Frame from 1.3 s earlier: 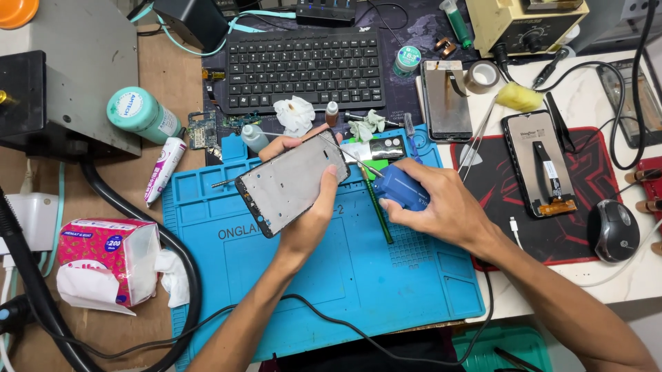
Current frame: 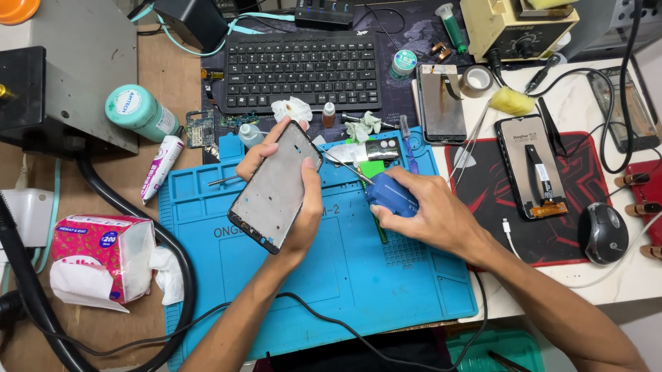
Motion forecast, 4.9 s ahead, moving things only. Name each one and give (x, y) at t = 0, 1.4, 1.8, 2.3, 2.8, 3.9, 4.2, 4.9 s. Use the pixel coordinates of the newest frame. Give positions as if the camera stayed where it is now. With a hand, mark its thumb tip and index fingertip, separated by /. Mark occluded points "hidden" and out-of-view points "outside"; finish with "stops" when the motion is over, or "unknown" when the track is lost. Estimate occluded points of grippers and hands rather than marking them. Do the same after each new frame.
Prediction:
phone frame with grey metal plate: (276, 186) (290, 196) (290, 197) (296, 200) (293, 199) (299, 202) (285, 197) (280, 199)
left hand: (308, 154)/(280, 150) (318, 161)/(290, 162) (323, 161)/(294, 162) (328, 163)/(300, 163) (327, 162)/(300, 161) (330, 166)/(303, 166) (315, 161)/(287, 162) (313, 161)/(283, 166)

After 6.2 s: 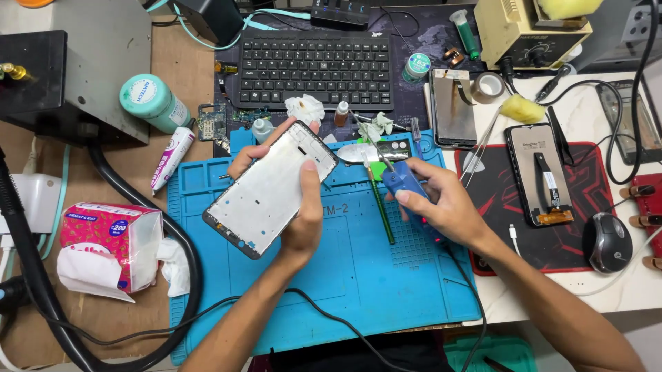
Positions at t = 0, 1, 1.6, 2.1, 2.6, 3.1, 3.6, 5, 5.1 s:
phone frame with grey metal plate: (271, 189) (371, 193) (330, 178) (334, 179) stops
blue corded rotary glue remover tool: (412, 194) (438, 195) (416, 191) (413, 193) (412, 194) (412, 194) (412, 195) stops
left hand: (307, 159)/(269, 153) (390, 196)/(379, 148) (348, 160)/(363, 166) (344, 164)/(355, 148) (343, 167)/(360, 151) (347, 166)/(366, 158) (347, 165)/(366, 157) (341, 179)/(321, 125) (340, 179)/(321, 125)
right hand: (396, 194)/(391, 187) (450, 184)/(406, 170) (400, 191)/(393, 172) (393, 204)/(394, 181) (392, 204)/(393, 182) (392, 203)/(393, 182) (392, 205)/(394, 181) (389, 209)/(390, 185) (388, 211)/(390, 187)

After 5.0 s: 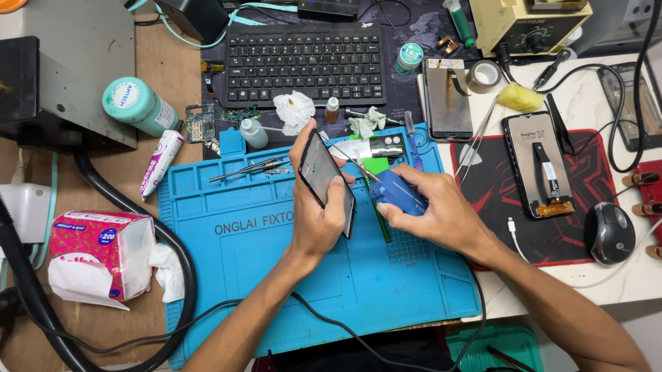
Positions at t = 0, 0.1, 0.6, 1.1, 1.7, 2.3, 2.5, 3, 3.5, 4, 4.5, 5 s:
phone frame with grey metal plate: (326, 182) (325, 181) (325, 181) (326, 185) (324, 188) (314, 185) (313, 184) (317, 186) (315, 184) (325, 188) (307, 178) (299, 179)
blue corded rotary glue remover tool: (403, 196) (404, 196) (402, 198) (405, 193) (420, 181) (418, 184) (418, 184) (418, 185) (418, 185) (421, 184) (418, 184) (422, 180)
left hand: (331, 178)/(308, 123) (331, 178)/(308, 123) (334, 182)/(309, 124) (336, 176)/(354, 155) (337, 180)/(357, 169) (324, 177)/(348, 163) (326, 178)/(350, 165) (334, 181)/(359, 167) (312, 153)/(348, 147) (282, 136)/(351, 152) (276, 142)/(339, 157) (277, 129)/(337, 154)
right hand: (382, 207)/(383, 182) (381, 209)/(383, 184) (381, 210)/(381, 184) (384, 205)/(385, 182) (399, 191)/(403, 167) (395, 197)/(398, 170) (395, 196)/(398, 169) (393, 199)/(397, 170) (395, 198)/(398, 169) (397, 197)/(398, 168) (396, 198)/(398, 166) (399, 194)/(406, 156)

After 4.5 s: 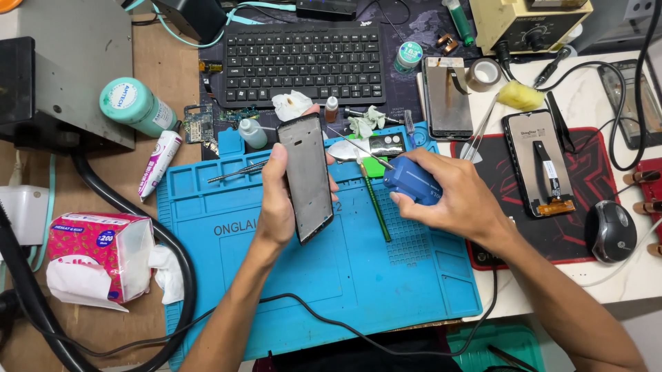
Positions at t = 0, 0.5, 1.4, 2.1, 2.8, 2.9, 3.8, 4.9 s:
phone frame with grey metal plate: (306, 178) (298, 179) (305, 186) (305, 186) (307, 188) (307, 187) (331, 176) (334, 176)
left hand: (275, 142)/(339, 156) (275, 129)/(336, 153) (304, 147)/(326, 134) (306, 150)/(326, 135) (311, 152)/(327, 136) (311, 152)/(326, 134) (327, 155)/(325, 118) (329, 157)/(331, 115)

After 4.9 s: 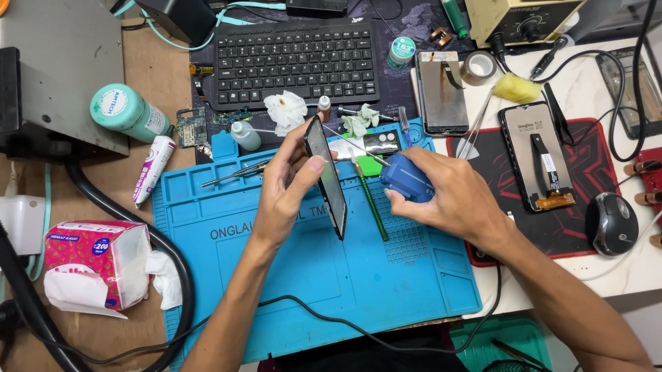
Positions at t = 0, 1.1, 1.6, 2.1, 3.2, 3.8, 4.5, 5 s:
phone frame with grey metal plate: (326, 178) (328, 179) (327, 180) (342, 217) (363, 198) (366, 225) (370, 229) (371, 222)
blue corded rotary glue remover tool: (413, 182) (413, 180) (412, 180) (413, 178) (412, 206) (405, 215) (407, 214) (412, 212)
left hand: (319, 159)/(321, 115) (324, 159)/(326, 115) (316, 155)/(323, 114) (308, 152)/(325, 125) (350, 176)/(341, 139) (313, 148)/(314, 151) (284, 136)/(290, 145) (313, 157)/(306, 173)
right hand: (386, 196)/(398, 161) (386, 194)/(398, 160) (386, 195)/(397, 161) (387, 191)/(400, 156) (395, 199)/(378, 187) (380, 208)/(365, 203) (385, 212)/(367, 209) (389, 203)/(367, 200)

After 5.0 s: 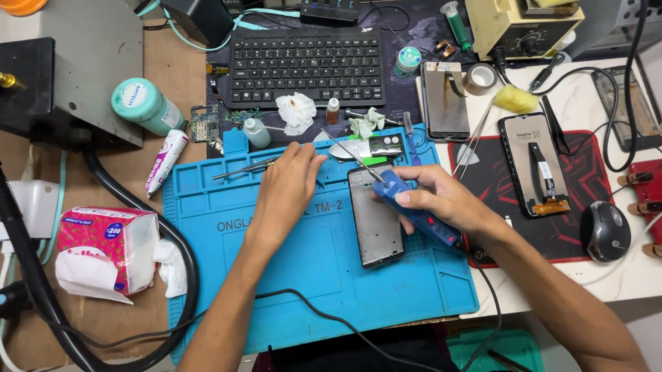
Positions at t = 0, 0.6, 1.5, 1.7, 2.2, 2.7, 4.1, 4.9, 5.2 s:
phone frame with grey metal plate: (375, 216) (376, 192) (254, 139) (254, 140) (305, 155) (307, 159) (332, 170) (318, 166) (302, 160)
blue corded rotary glue remover tool: (415, 208) (427, 195) (404, 191) (404, 191) (405, 191) (403, 192) (410, 187) (405, 192) (402, 195)
left hand: (321, 154)/(313, 170) (389, 207)/(382, 159) (287, 138)/(298, 109) (288, 141)/(286, 107) (333, 161)/(343, 139) (338, 170)/(341, 141) (346, 183)/(364, 173) (337, 177)/(353, 165) (316, 170)/(329, 154)
right hand: (394, 197)/(372, 196) (425, 181)/(387, 171) (382, 206)/(385, 177) (382, 206)/(386, 177) (382, 205)/(385, 176) (382, 203)/(383, 176) (389, 198)/(391, 173) (382, 203)/(383, 176) (380, 210)/(382, 181)

